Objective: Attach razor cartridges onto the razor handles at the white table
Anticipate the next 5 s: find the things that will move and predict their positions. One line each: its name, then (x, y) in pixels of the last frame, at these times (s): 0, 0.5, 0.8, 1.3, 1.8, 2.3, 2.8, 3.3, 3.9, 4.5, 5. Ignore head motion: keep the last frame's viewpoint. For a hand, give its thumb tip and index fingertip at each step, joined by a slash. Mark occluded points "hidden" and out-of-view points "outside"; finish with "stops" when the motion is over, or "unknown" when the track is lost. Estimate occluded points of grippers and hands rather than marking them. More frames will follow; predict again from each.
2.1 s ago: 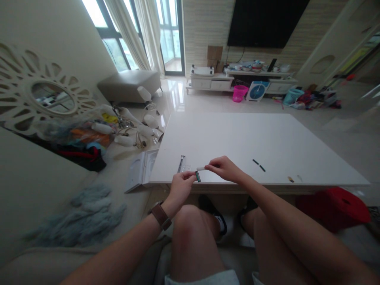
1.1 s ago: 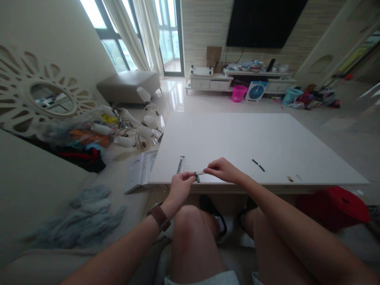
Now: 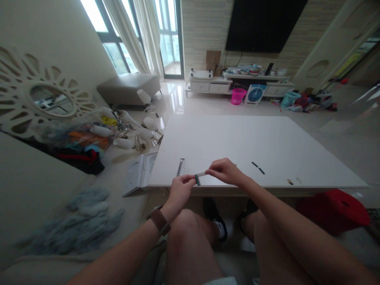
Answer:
pale toothbrush: (202, 173) (206, 160) (202, 165) (205, 162) (201, 172) (205, 163) (200, 173) (205, 165) (203, 168) (202, 170) (204, 168)
right hand: (205, 171)/(210, 175) (208, 164)/(211, 169) (205, 168)/(208, 172) (210, 162)/(211, 162) (206, 171)/(206, 172) (208, 166)/(209, 169) (205, 171)/(208, 174) (206, 167)/(209, 170) (204, 169)/(208, 172) (204, 171)/(208, 174) (207, 168)/(209, 171)

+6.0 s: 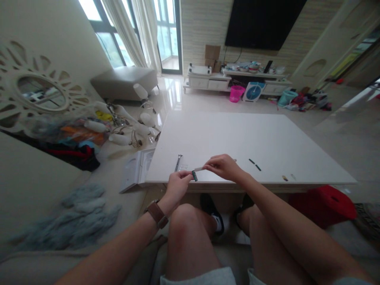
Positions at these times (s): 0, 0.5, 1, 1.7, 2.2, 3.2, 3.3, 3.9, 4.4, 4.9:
pale toothbrush: (200, 169) (199, 171) (199, 172) (202, 174) (199, 175) (201, 175) (204, 182) (200, 172) (203, 163) (205, 163)
right hand: (203, 167)/(204, 169) (201, 171)/(203, 173) (201, 172)/(203, 173) (203, 173)/(208, 176) (203, 174)/(209, 178) (205, 174)/(210, 178) (205, 177)/(212, 180) (204, 173)/(209, 177) (205, 165)/(209, 169) (207, 164)/(209, 167)

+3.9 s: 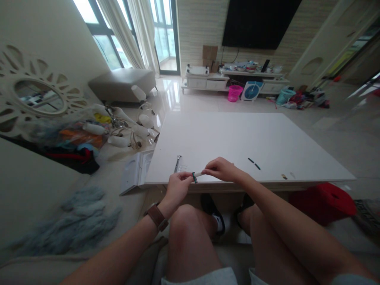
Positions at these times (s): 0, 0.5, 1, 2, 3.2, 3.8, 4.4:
pale toothbrush: (199, 173) (203, 165) (205, 165) (198, 170) (202, 164) (195, 172) (196, 171)
right hand: (204, 174)/(209, 178) (204, 166)/(208, 170) (206, 165)/(209, 168) (202, 169)/(206, 174) (203, 166)/(208, 172) (200, 169)/(207, 176) (200, 169)/(207, 175)

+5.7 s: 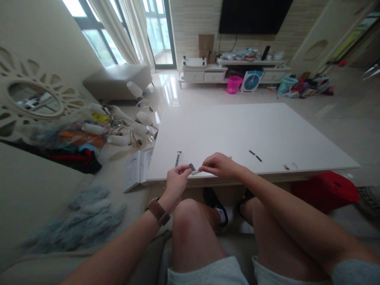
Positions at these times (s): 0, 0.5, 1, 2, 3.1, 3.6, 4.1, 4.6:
pale toothbrush: (197, 171) (197, 171) (203, 160) (203, 174) (202, 155) (199, 169) (207, 161) (203, 161)
right hand: (201, 168)/(205, 171) (199, 169)/(203, 173) (205, 156)/(207, 165) (204, 170)/(209, 173) (204, 157)/(206, 160) (204, 168)/(209, 172) (211, 163)/(209, 163) (206, 163)/(204, 164)

